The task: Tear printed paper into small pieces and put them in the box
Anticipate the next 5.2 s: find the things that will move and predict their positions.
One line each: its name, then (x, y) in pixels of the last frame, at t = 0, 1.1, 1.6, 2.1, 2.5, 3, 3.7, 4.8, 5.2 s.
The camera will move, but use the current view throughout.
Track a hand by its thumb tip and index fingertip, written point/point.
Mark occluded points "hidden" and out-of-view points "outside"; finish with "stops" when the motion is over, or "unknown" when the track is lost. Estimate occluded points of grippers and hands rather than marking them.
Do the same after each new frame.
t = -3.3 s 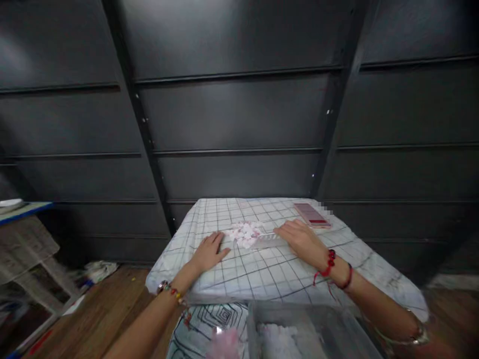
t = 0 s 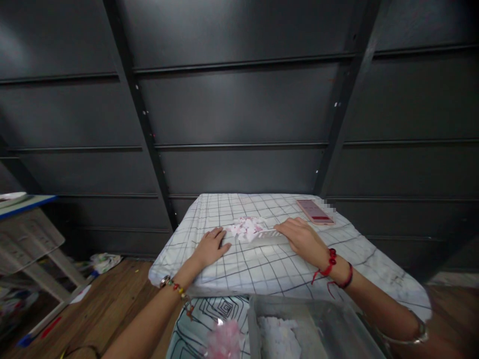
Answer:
gray slotted plastic scraper: (271, 237) (240, 268) (264, 232) (252, 229) (230, 224) (231, 226) (235, 240) (231, 263) (234, 248)
pile of white and pink paper scraps: (247, 229) (232, 232) (232, 232) (232, 232) (234, 235) (230, 238) (236, 227) (242, 231) (243, 228)
left hand: (230, 244)/(227, 232) (218, 265)/(214, 242) (218, 264)/(214, 243) (218, 264)/(214, 243) (217, 264)/(215, 243) (217, 264)/(214, 243) (218, 271)/(214, 243) (198, 253)/(206, 237) (202, 252)/(209, 240)
right hand: (292, 234)/(275, 231) (260, 266)/(248, 267) (279, 225)/(269, 223) (266, 224)/(256, 221) (238, 220)/(234, 221) (239, 221)/(236, 224) (249, 235)/(236, 232) (250, 253)/(235, 255) (252, 243)/(238, 241)

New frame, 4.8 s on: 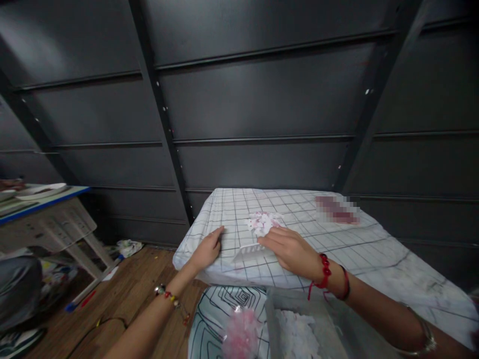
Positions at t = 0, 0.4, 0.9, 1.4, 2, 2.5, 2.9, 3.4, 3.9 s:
gray slotted plastic scraper: (253, 253) (256, 239) (264, 258) (299, 214) (299, 213) (307, 223) (305, 223) (304, 216) (308, 216)
left hand: (217, 243)/(224, 228) (221, 243)/(227, 231) (222, 243)/(228, 234) (236, 227)/(236, 222) (247, 216)/(243, 207) (245, 221)/(240, 212) stops
right hand: (272, 245)/(257, 246) (275, 236)/(260, 233) (287, 250)/(271, 251) (317, 209)/(304, 204) (309, 205)/(303, 201) (316, 217)/(310, 213) (314, 217)/(309, 212) (314, 209)/(309, 205) (316, 207)/(312, 204)

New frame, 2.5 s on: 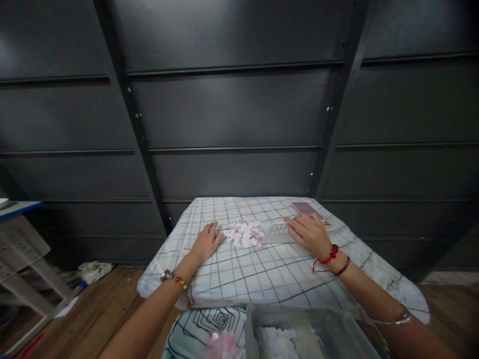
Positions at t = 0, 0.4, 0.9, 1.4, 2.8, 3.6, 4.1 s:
gray slotted plastic scraper: (281, 233) (279, 233) (278, 226) (282, 226) (276, 219) stops
right hand: (288, 227)/(283, 223) (286, 226)/(282, 222) (286, 219)/(283, 214) (288, 217)/(286, 214) (283, 212)/(281, 210) (286, 211)/(285, 208) (286, 216)/(284, 214)

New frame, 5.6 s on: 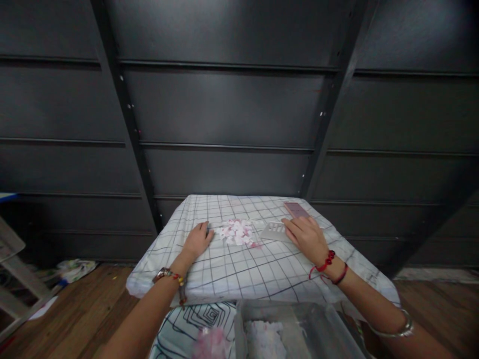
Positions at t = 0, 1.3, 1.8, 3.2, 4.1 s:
gray slotted plastic scraper: (278, 232) (260, 256) (212, 298) (261, 230) (263, 237)
small pink scrap: (254, 245) (246, 265) (217, 297) hidden hidden
left hand: (212, 231)/(209, 223) (196, 257)/(196, 244) (191, 263)/(193, 249) stops
right hand: (286, 228)/(282, 223) (271, 254)/(267, 248) (226, 295)/(221, 282) (269, 224)/(266, 221) (271, 233)/(268, 231)

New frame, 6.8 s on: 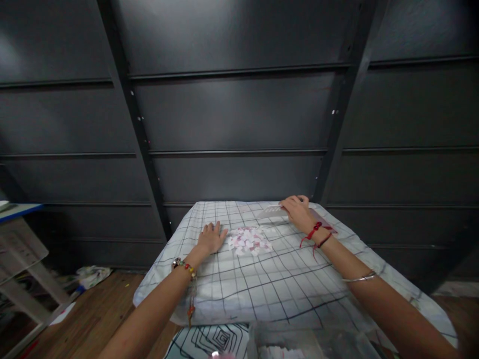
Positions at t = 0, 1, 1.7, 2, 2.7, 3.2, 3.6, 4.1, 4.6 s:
gray slotted plastic scraper: (274, 213) (280, 220) (280, 221) (280, 220) (286, 216) (281, 218) (284, 216) (279, 218) (276, 214)
left hand: (227, 231)/(220, 223) (236, 226)/(234, 215) (240, 228)/(240, 217) (242, 229)/(241, 218) stops
right hand: (284, 207)/(280, 208) (296, 215)/(281, 209) (296, 215)/(281, 210) (296, 215)/(281, 210) (300, 212)/(286, 207) (296, 214)/(282, 210) (301, 212)/(286, 207) (295, 216)/(280, 211) (292, 213)/(279, 208)

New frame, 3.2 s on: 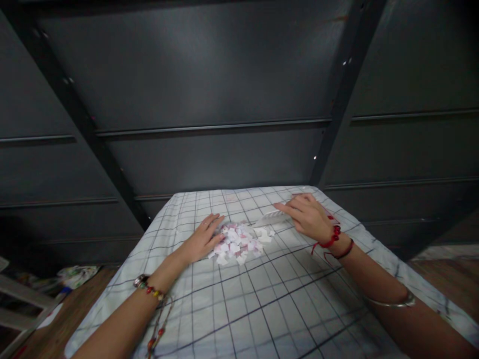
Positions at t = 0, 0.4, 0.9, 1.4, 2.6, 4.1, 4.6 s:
gray slotted plastic scraper: (272, 218) (277, 215) (271, 218) (266, 212) (282, 212) (272, 218) (279, 218)
right hand: (293, 212)/(274, 207) (299, 209)/(279, 203) (291, 214)/(272, 208) (288, 210)/(269, 204) (301, 207)/(284, 202) (294, 211)/(276, 206) (299, 211)/(280, 207)

